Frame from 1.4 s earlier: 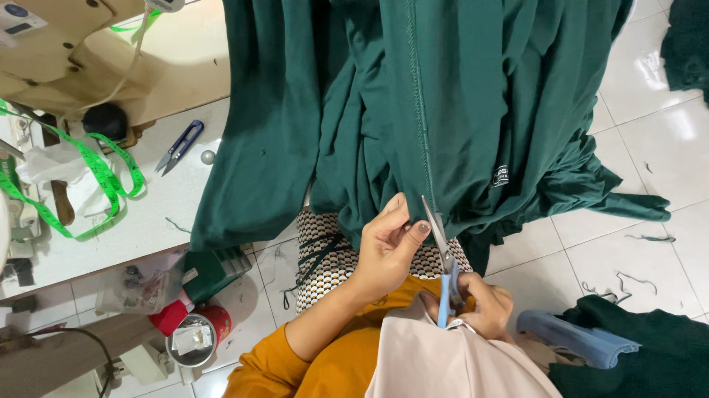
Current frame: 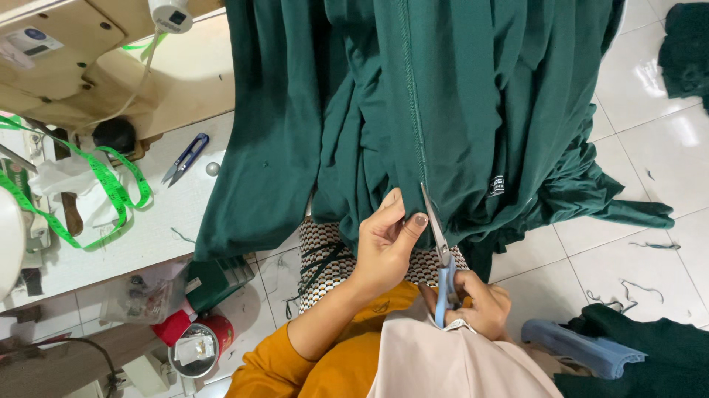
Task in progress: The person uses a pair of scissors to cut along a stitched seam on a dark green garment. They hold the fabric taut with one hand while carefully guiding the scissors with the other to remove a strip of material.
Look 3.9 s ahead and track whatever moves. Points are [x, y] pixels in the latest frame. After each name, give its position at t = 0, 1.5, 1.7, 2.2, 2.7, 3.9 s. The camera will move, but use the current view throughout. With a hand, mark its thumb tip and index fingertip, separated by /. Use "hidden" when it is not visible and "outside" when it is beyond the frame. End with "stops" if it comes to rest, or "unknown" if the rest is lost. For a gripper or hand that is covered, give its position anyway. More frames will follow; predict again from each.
scissors with light blue handles: [444, 254] [441, 243] [442, 236] [443, 227] [442, 225] [442, 209]
dark green garment: [427, 122] [425, 112] [421, 111] [420, 108] stops
left hand: [424, 219]/[415, 238] [417, 191]/[431, 185] [419, 193]/[432, 178] [418, 188]/[406, 213] [417, 179]/[428, 156] [420, 161]/[434, 147]
right hand: [422, 293]/[450, 299] [410, 292]/[456, 295] [411, 287]/[454, 289] [423, 265]/[454, 280] [409, 283]/[459, 279] [409, 264]/[456, 266]

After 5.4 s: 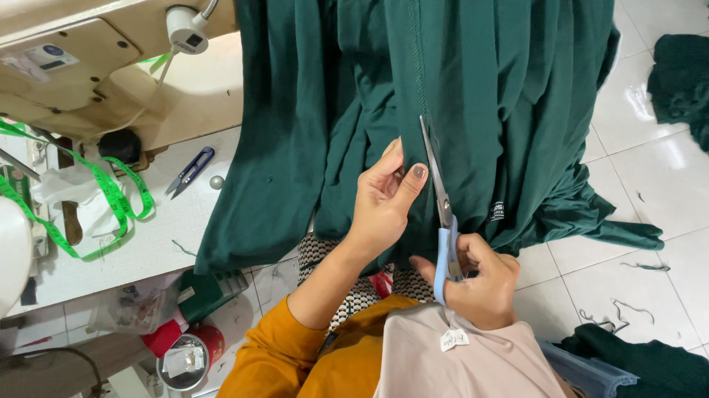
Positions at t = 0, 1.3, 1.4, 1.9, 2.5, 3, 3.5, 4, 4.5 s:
scissors with light blue handles: [445, 209] [529, 149] [484, 114] [449, 91] [561, 200] [520, 250] [513, 275] [508, 275] [494, 272]
dark green garment: [427, 130] [427, 124] [426, 126] [425, 134] [424, 129] [430, 129] [447, 134] [439, 124] [423, 136]
left hand: [425, 171]/[435, 147] [416, 175]/[421, 167] [416, 177]/[421, 168] [389, 177]/[400, 173] [414, 222]/[409, 235] [422, 220]/[421, 196] [509, 4]/outside [411, 11]/outside [338, 43]/[309, 4]
right hand: [414, 265]/[461, 273] [438, 199]/[480, 188] [429, 170]/[463, 161] [438, 146]/[458, 145] [485, 289]/[507, 257] [458, 299]/[486, 291] [462, 316]/[487, 312] [462, 323]/[487, 313] [453, 318]/[475, 310]

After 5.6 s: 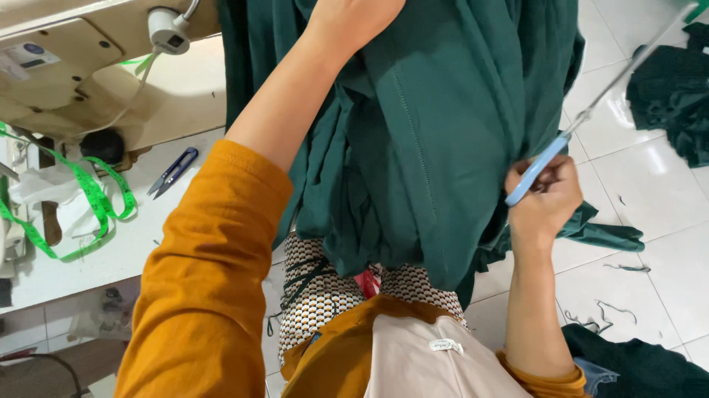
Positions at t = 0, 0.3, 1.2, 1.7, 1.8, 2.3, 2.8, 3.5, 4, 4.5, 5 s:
scissors with light blue handles: [576, 124] [604, 182] [491, 234] [452, 291] [452, 294] [452, 301] [455, 304] [455, 300] [449, 298] [443, 298] [438, 299]
dark green garment: [410, 133] [403, 136] [397, 144] [392, 143] [391, 145] [392, 150] [391, 152] stops
right hand: [508, 165]/[535, 170] [521, 202]/[542, 208] [443, 280]/[465, 273] [440, 335]/[468, 317] [441, 343]/[468, 324] [441, 352]/[468, 330] [449, 349]/[460, 339] [464, 353]/[469, 329] [435, 349]/[456, 331] [438, 344]/[443, 336] [421, 339]/[445, 335]

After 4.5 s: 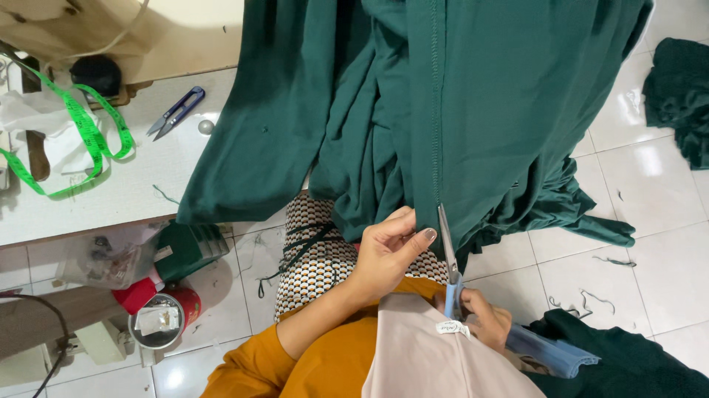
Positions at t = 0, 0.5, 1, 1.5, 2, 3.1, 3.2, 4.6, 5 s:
scissors with light blue handles: [453, 271] [451, 270] [452, 265] [449, 264] [449, 261] [448, 257] [450, 255] [448, 237] [450, 232]
dark green garment: [428, 111] [426, 111] [426, 110] [428, 108] [429, 104] [434, 103] [434, 102] [436, 92] [440, 86]
left hand: [432, 238]/[402, 252] [429, 230]/[416, 247] [431, 232]/[404, 247] [427, 218]/[424, 219] [428, 219]/[438, 216] [434, 209]/[428, 227] [436, 210]/[445, 215] [433, 197]/[446, 184] [434, 193]/[447, 181]
right hand: [444, 316]/[449, 308] [430, 309]/[455, 307] [431, 300]/[456, 303] [426, 299]/[452, 305] [425, 301]/[453, 305] [419, 300]/[452, 303] [416, 296]/[452, 303] [412, 288]/[455, 287] [426, 270]/[451, 280]

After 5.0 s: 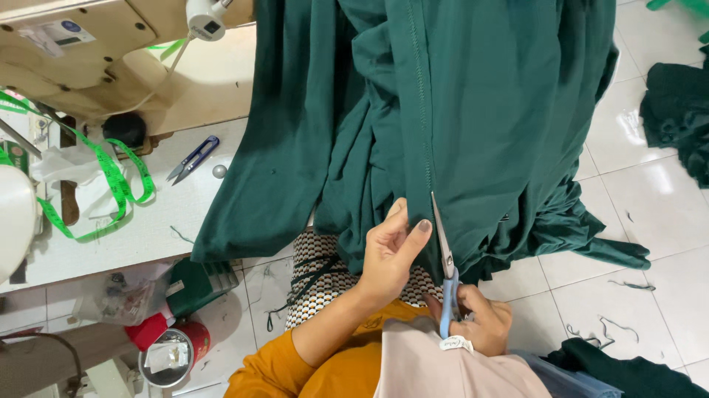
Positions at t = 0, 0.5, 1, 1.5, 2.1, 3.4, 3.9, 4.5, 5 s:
scissors with light blue handles: [449, 264] [451, 256] [451, 254] [451, 248] [453, 248] [448, 236] stops
dark green garment: [427, 135] [424, 125] [422, 118] [419, 113] stops
left hand: [427, 230]/[439, 218] [426, 216]/[436, 207] [425, 210]/[434, 212] [428, 205]/[421, 223] [427, 191]/[417, 215] [423, 187]/[439, 181] [422, 183]/[433, 188] [426, 193]/[440, 195] [426, 191]/[435, 196]
right hand: [427, 302]/[452, 312] [419, 305]/[464, 308] [428, 288]/[458, 301] [416, 297]/[460, 297] [419, 292]/[462, 298] [411, 293]/[458, 284] [423, 276]/[457, 286] [414, 289]/[458, 282] [426, 276]/[460, 286]

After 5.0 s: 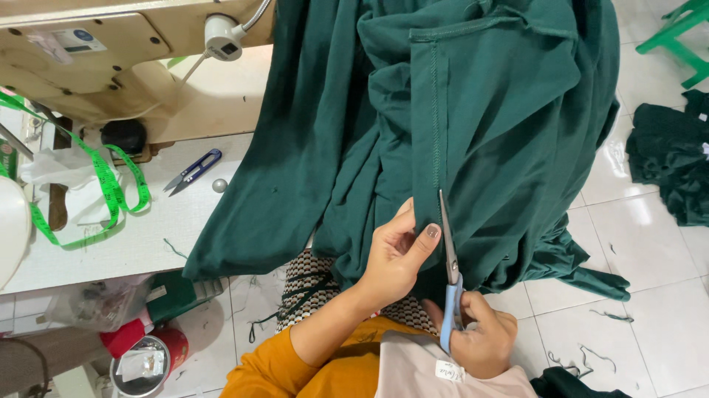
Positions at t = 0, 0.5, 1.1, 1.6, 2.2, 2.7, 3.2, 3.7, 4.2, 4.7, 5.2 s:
left hand: [436, 232]/[443, 236] [435, 230]/[450, 223] [436, 217]/[428, 240] [437, 231]/[450, 216] [436, 224]/[448, 220] [433, 222]/[444, 222] [433, 228]/[446, 218] [430, 222]/[443, 216] [433, 231]/[447, 222] [431, 222]/[431, 238] [432, 235]/[434, 244]
right hand: [425, 309]/[458, 322] [412, 323]/[461, 324] [414, 319]/[457, 327] [414, 322]/[460, 322] [412, 325]/[461, 325] [426, 307]/[459, 316] [410, 324]/[463, 324] [421, 309]/[459, 320] [412, 322]/[459, 322] [411, 326]/[457, 324] [418, 313]/[457, 319]

